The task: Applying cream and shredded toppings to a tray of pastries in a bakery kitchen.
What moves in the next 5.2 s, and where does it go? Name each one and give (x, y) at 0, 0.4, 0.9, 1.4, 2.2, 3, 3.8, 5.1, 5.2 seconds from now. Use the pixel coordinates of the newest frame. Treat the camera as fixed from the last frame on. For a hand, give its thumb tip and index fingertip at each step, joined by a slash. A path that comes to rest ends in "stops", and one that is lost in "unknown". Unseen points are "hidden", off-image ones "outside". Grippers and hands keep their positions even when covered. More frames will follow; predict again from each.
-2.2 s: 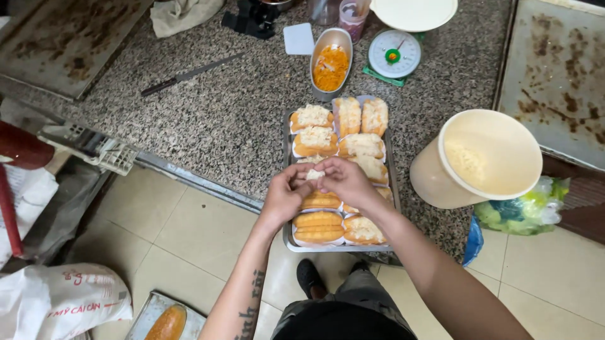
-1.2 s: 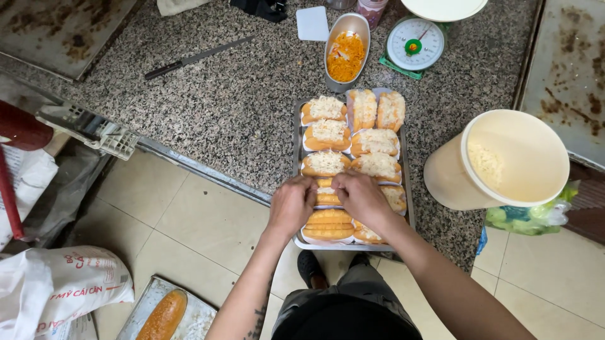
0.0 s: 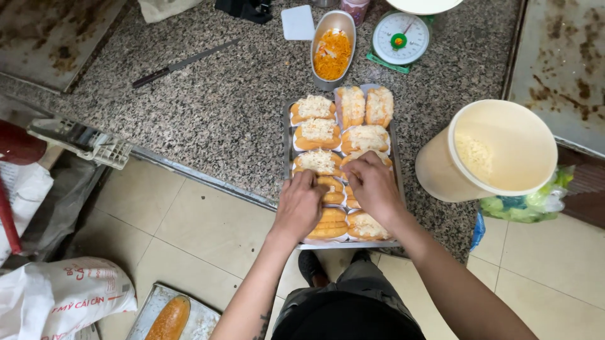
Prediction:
clump of pale shredded topping: hidden hidden hidden (464, 129) (497, 123) (420, 133) (313, 166) (317, 184) (317, 184)
left hand: (319, 194)/(327, 194) (323, 198)/(330, 195) (360, 176)/(371, 167) (360, 171)/(368, 164) (389, 164)/(403, 149) (387, 156)/(390, 131) (308, 173)/(311, 166) (311, 186)/(309, 184) (309, 185)/(307, 183)
right hand: (349, 176)/(345, 171) (392, 156)/(387, 150) (476, 151)/(471, 147) (467, 135)/(459, 130) (503, 122)/(496, 111) (432, 124)/(419, 113) (315, 172)/(313, 157) (322, 188)/(318, 178) (324, 188)/(318, 181)

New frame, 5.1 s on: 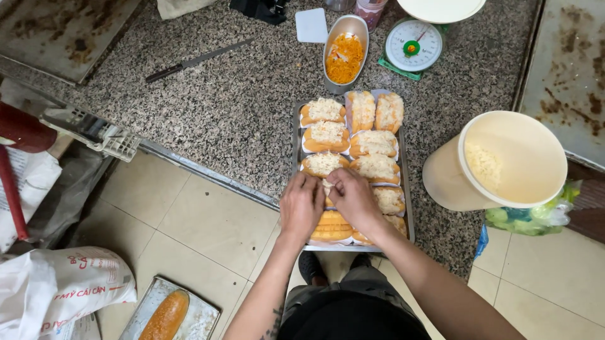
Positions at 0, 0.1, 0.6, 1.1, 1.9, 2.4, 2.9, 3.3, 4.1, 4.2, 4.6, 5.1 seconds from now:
clump of pale shredded topping: hidden hidden hidden hidden hidden hidden hidden (473, 140) (342, 173) (341, 175) (337, 178) (335, 181)
left hand: (321, 189)/(318, 187) (318, 188)/(317, 186) (307, 189)/(307, 187) (306, 197)/(310, 190) (325, 200)/(328, 184) (372, 183)/(375, 171) (390, 180)/(393, 171) (437, 169)/(440, 140) (343, 176)/(344, 176) (337, 175)/(339, 175) (333, 180)/(331, 182) (334, 183)/(332, 179)
right hand: (332, 192)/(328, 182) (333, 192)/(328, 184) (334, 185)/(338, 175) (337, 180)/(344, 172) (513, 139)/(504, 136) (455, 173)/(451, 169) (480, 172)/(478, 166) (483, 143)/(481, 136) (346, 171)/(342, 171) (346, 173)/(343, 173) (364, 164)/(360, 166) (373, 166)/(368, 166)

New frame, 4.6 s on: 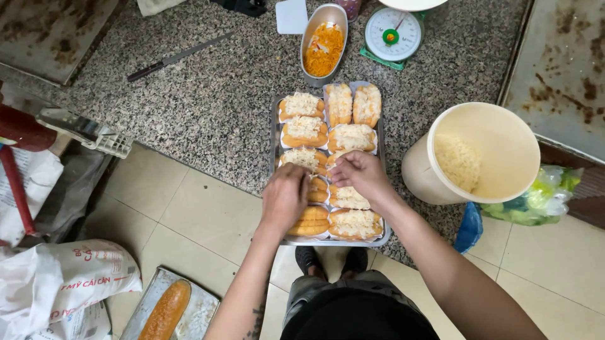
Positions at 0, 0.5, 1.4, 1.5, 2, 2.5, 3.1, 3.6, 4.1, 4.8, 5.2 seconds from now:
clump of pale shredded topping: hidden hidden hidden hidden hidden hidden (467, 130) (486, 128) (499, 132) (498, 127) (388, 133)
left hand: (306, 179)/(306, 181) (310, 181)/(308, 177) (299, 195)/(304, 187) (300, 195)/(306, 186) (306, 196)/(311, 188) (344, 181)/(358, 170) (342, 179)/(356, 169) (351, 179)/(364, 168) (353, 177)/(364, 169) (364, 173)/(374, 162) (387, 157)/(381, 126)
right hand: (339, 162)/(337, 163) (348, 163)/(344, 163) (352, 162)/(349, 163) (359, 156)/(355, 157) (488, 122)/(482, 123) (428, 151)/(427, 146) (474, 132)/(466, 122) (494, 130)/(488, 120) (504, 131)/(497, 121) (507, 128)/(500, 118) (396, 136)/(391, 125)

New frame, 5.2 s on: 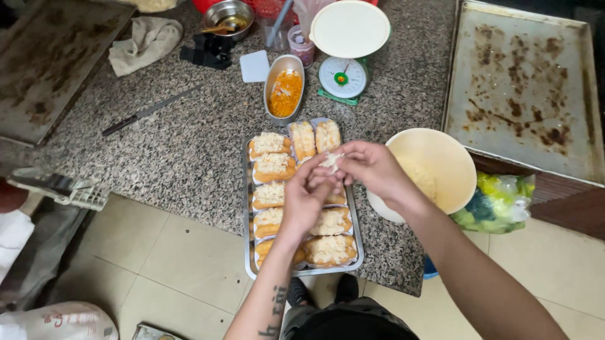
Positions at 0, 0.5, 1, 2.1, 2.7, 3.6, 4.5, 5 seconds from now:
clump of pale shredded topping: (331, 161) (279, 191) (264, 217) (269, 218) stops
left hand: (333, 182)/(325, 155) (275, 198)/(275, 189) (253, 224)/(256, 223) (253, 233)/(257, 230) (265, 229)/(266, 228) (253, 227)/(255, 224) (246, 244)/(253, 231) (247, 240)/(254, 227)
right hand: (337, 163)/(334, 154) (281, 191)/(280, 185) (267, 223)/(264, 218) (274, 228)/(273, 226) (281, 229)/(279, 227) (287, 225)/(284, 222) (282, 224)/(276, 220) (279, 223)/(274, 216)

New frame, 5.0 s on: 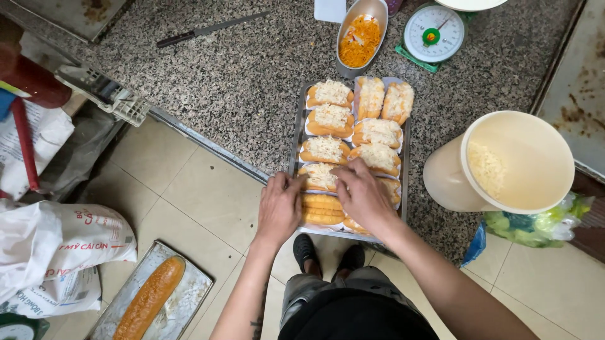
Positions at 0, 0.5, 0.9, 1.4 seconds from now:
left hand: (298, 194)/(307, 181) (297, 198)/(307, 181) (312, 194)/(316, 186) (376, 180)/(381, 174)
right hand: (337, 183)/(332, 175) (516, 129)/(511, 123) (488, 167)/(485, 157) (483, 153)/(479, 155)

